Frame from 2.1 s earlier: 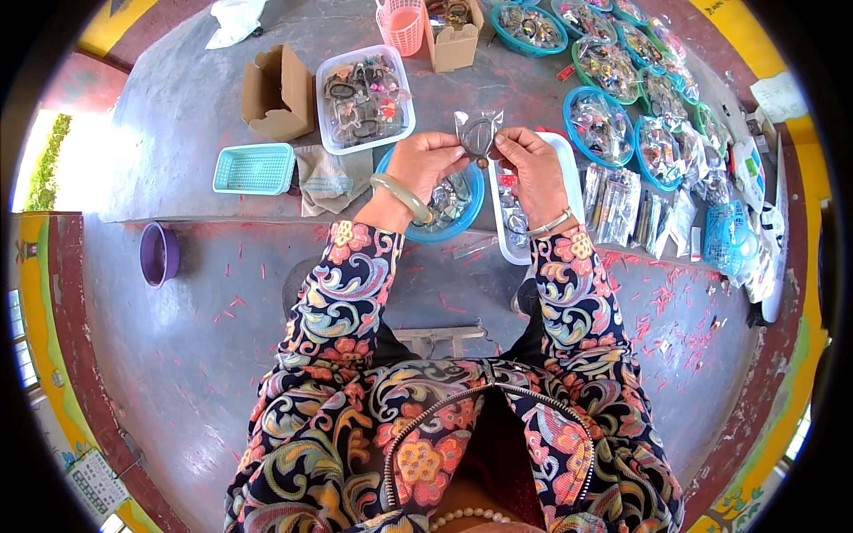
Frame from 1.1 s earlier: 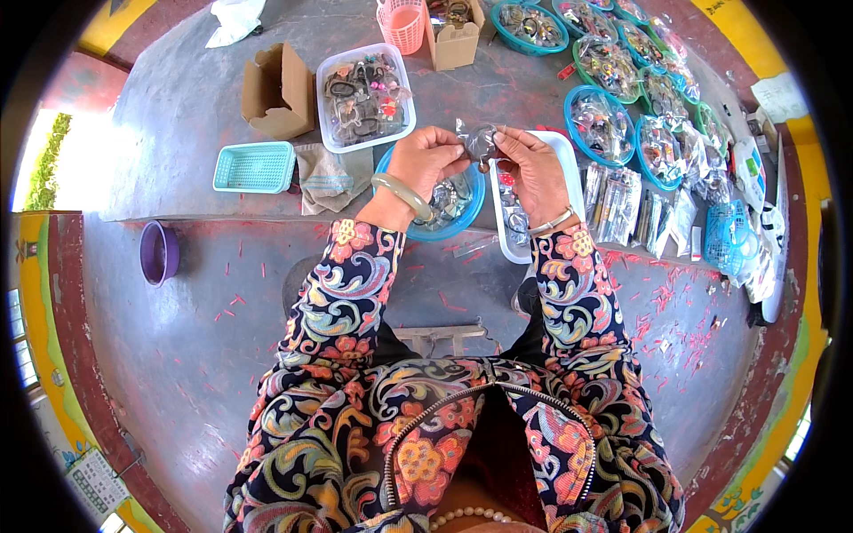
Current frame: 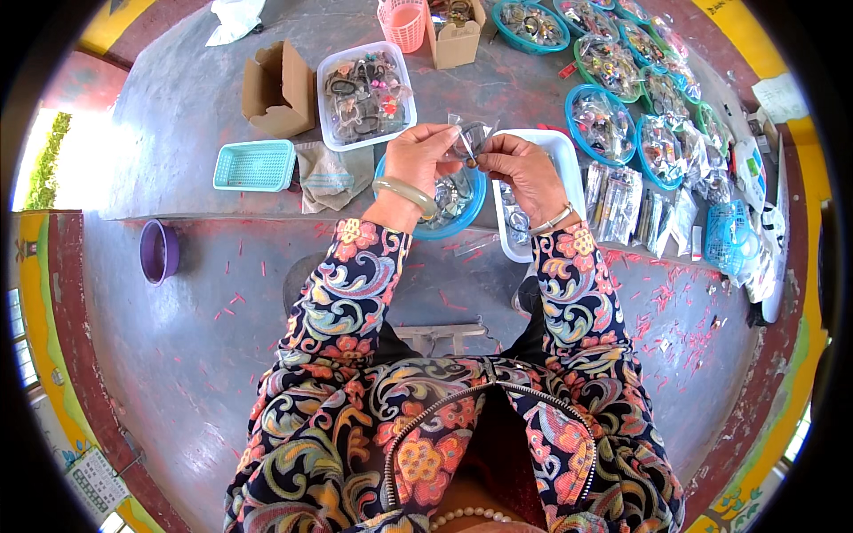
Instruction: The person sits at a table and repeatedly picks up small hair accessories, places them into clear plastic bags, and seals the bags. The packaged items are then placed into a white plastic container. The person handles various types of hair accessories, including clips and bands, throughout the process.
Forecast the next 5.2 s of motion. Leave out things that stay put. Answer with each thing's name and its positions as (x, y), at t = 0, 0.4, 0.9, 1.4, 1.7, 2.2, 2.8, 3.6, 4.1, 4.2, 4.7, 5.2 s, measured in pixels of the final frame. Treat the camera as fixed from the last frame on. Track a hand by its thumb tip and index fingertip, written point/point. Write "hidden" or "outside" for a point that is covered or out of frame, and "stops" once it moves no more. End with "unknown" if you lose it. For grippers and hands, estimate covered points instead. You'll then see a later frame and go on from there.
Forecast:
bagged thin hair tie with gold bead: (469, 139) (472, 137) (471, 135) (473, 136) (470, 134) (477, 142) (469, 123) (481, 121) (472, 123) stops
right hand: (483, 158)/(481, 152) (487, 150)/(483, 146) (482, 147)/(478, 155) (486, 151)/(484, 153) (489, 146)/(486, 147) (494, 142)/(489, 142) (510, 124)/(502, 128) (511, 128)/(499, 130) (502, 131)/(496, 132) (505, 130)/(500, 131) (494, 142)/(492, 139) (505, 134)/(498, 134)

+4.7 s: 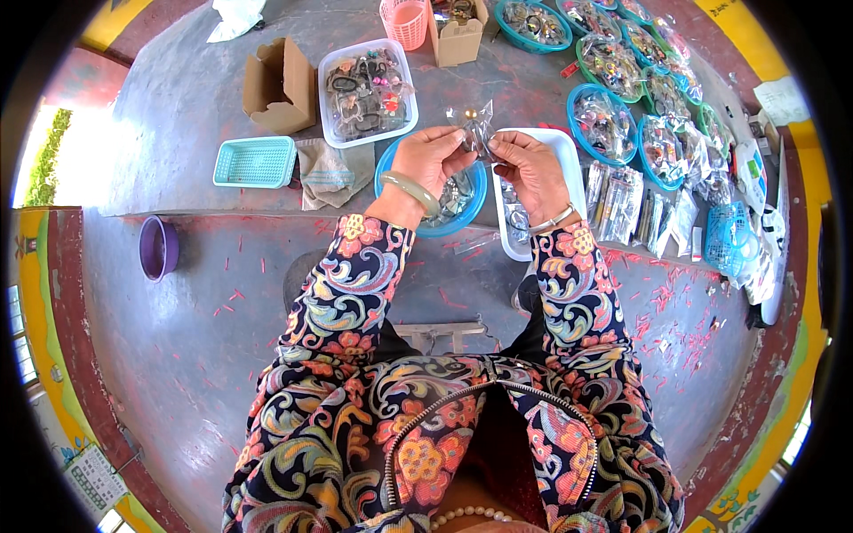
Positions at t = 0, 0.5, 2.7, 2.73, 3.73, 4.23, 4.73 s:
bagged thin hair tie with gold bead: (476, 131) (480, 126) (489, 140) (489, 140) (489, 149) (480, 137) (476, 133)
left hand: (457, 131)/(466, 133) (465, 135)/(473, 132) (474, 146)/(474, 141) (475, 147)/(475, 142) (473, 140)/(475, 144) (468, 134)/(470, 133) (462, 131)/(461, 130)

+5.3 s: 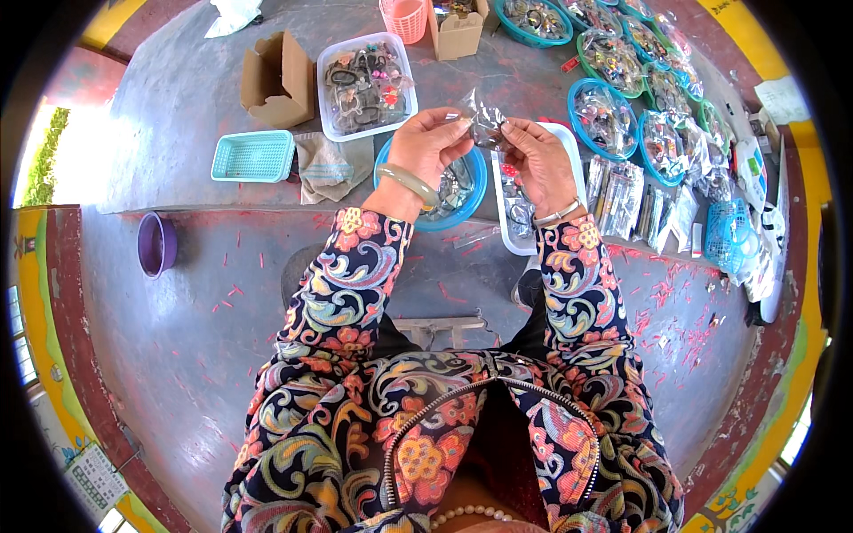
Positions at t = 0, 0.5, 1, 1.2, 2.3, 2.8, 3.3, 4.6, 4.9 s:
bagged thin hair tie with gold bead: (484, 121) (485, 123) (487, 126) (527, 108) hidden hidden hidden hidden hidden
bagged black hair tie with pearl beads: hidden hidden hidden hidden hidden (458, 165) (457, 163) (479, 129) (487, 141)
left hand: (458, 121)/(461, 117) (458, 120)/(463, 120) (461, 118)/(470, 119) (459, 114)/(469, 116) (423, 97)/(438, 101) (328, 79)/(342, 76) (355, 82)/(373, 81) (455, 118)/(460, 128) (471, 129)/(481, 134)
right hand: (508, 127)/(503, 125) (506, 135)/(502, 133) (513, 138)/(508, 137) (555, 131)/(552, 129) (564, 164)/(562, 170) (466, 178)/(469, 174) (458, 184)/(468, 174) (529, 130)/(514, 128) (518, 132)/(510, 131)

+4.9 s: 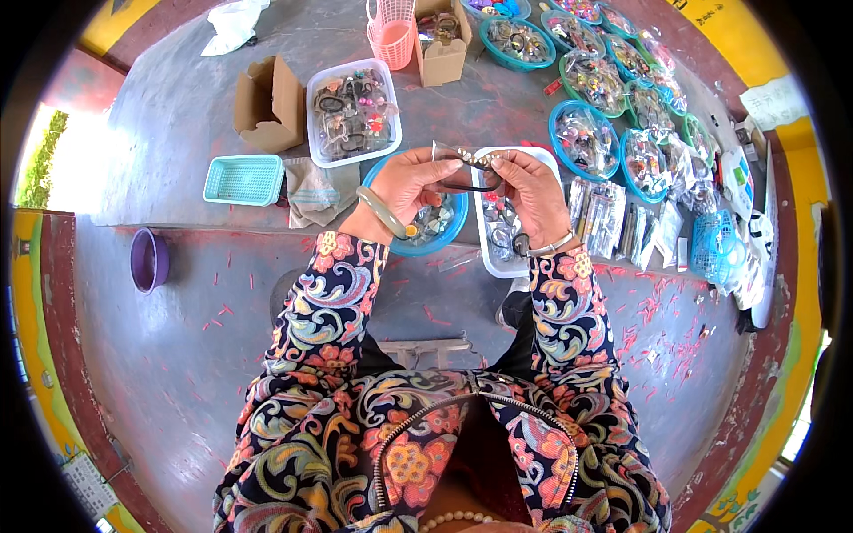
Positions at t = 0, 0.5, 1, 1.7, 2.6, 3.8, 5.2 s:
bagged black hair tie with pearl beads: (468, 169) (465, 173) (466, 175) (455, 167) (456, 173) (459, 185) (513, 240)
left hand: (452, 158)/(462, 163) (451, 147)/(456, 160) (445, 146)/(455, 162) (430, 137)/(449, 152) (437, 146)/(451, 158) (454, 165)/(460, 169) (438, 151)/(446, 162)
right hand: (498, 160)/(490, 159) (497, 156)/(484, 161) (498, 152)/(486, 158) (492, 156)/(483, 165) (498, 153)/(488, 157) (489, 171)/(485, 172) (524, 231)/(524, 230)

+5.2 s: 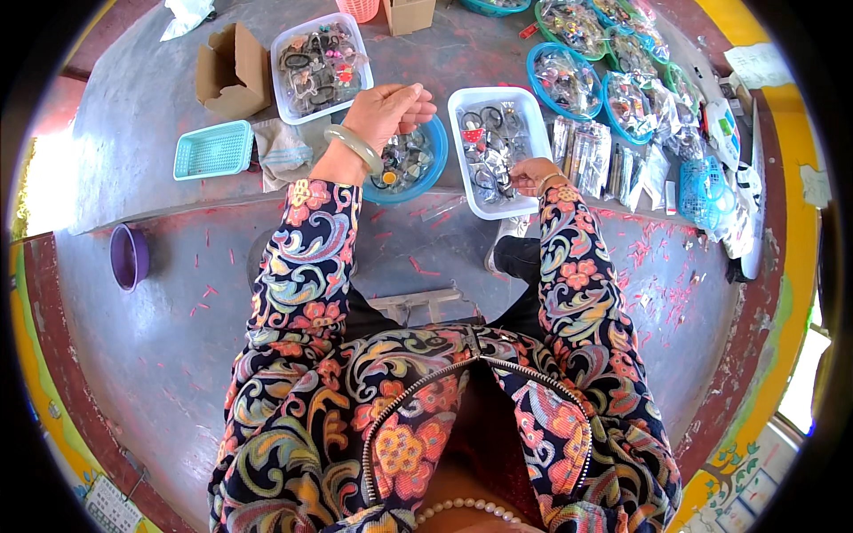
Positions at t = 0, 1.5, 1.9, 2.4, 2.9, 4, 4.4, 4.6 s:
bagged black hair tie with pearl beads: (501, 179) (481, 172) (481, 172) (481, 172) (481, 172) hidden hidden hidden
left hand: (416, 85)/(425, 98) (313, 60)/(336, 57) (321, 61)/(341, 59) unknown
right hand: (511, 172)/(510, 171) (391, 176)/(383, 169) (400, 173)/(394, 164) (400, 171)/(403, 154) (398, 168)/(403, 166) (401, 183)/(403, 178) (407, 174)/(407, 172) (411, 166)/(410, 162)

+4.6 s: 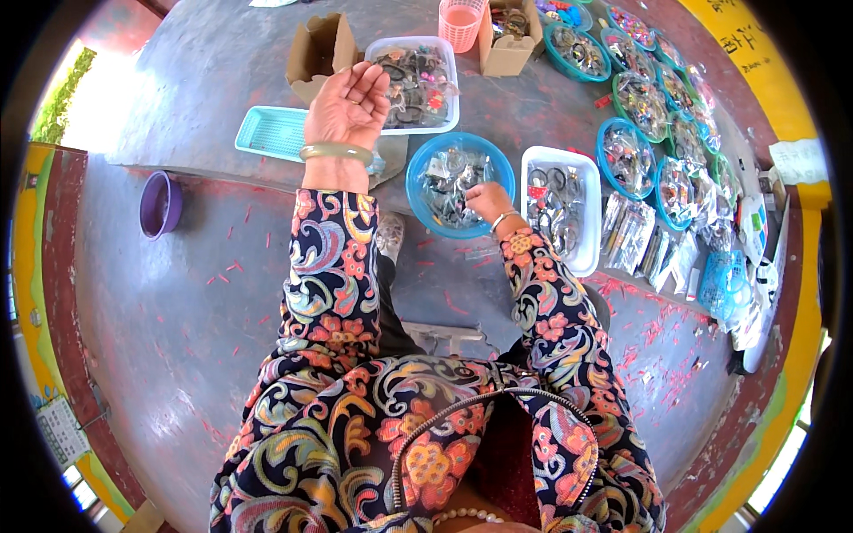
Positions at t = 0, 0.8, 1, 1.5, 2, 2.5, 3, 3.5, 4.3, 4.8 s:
bagged thick black hair ties with colorful charm: (457, 200) (498, 140) (494, 128) (524, 152) (523, 153) (511, 151) (524, 147) (521, 128) (533, 160) (529, 161)
left hand: (348, 69)/(361, 67) (485, 124)/(489, 130) (483, 118)/(486, 122) (515, 128)/(521, 136) (506, 126)/(520, 134) (493, 119)/(509, 131) (507, 139)/(514, 142) (497, 117)/(508, 126) (520, 160)/(518, 158) (521, 167)/(515, 156)
right hand: (467, 202)/(467, 198) (525, 155)/(516, 142) (527, 151)/(521, 142) (555, 156)/(549, 151) (566, 154)/(559, 151) (557, 152)/(552, 149) (555, 152)/(552, 148) (546, 162)/(539, 148) (537, 162)/(533, 152) (540, 155)/(538, 151)

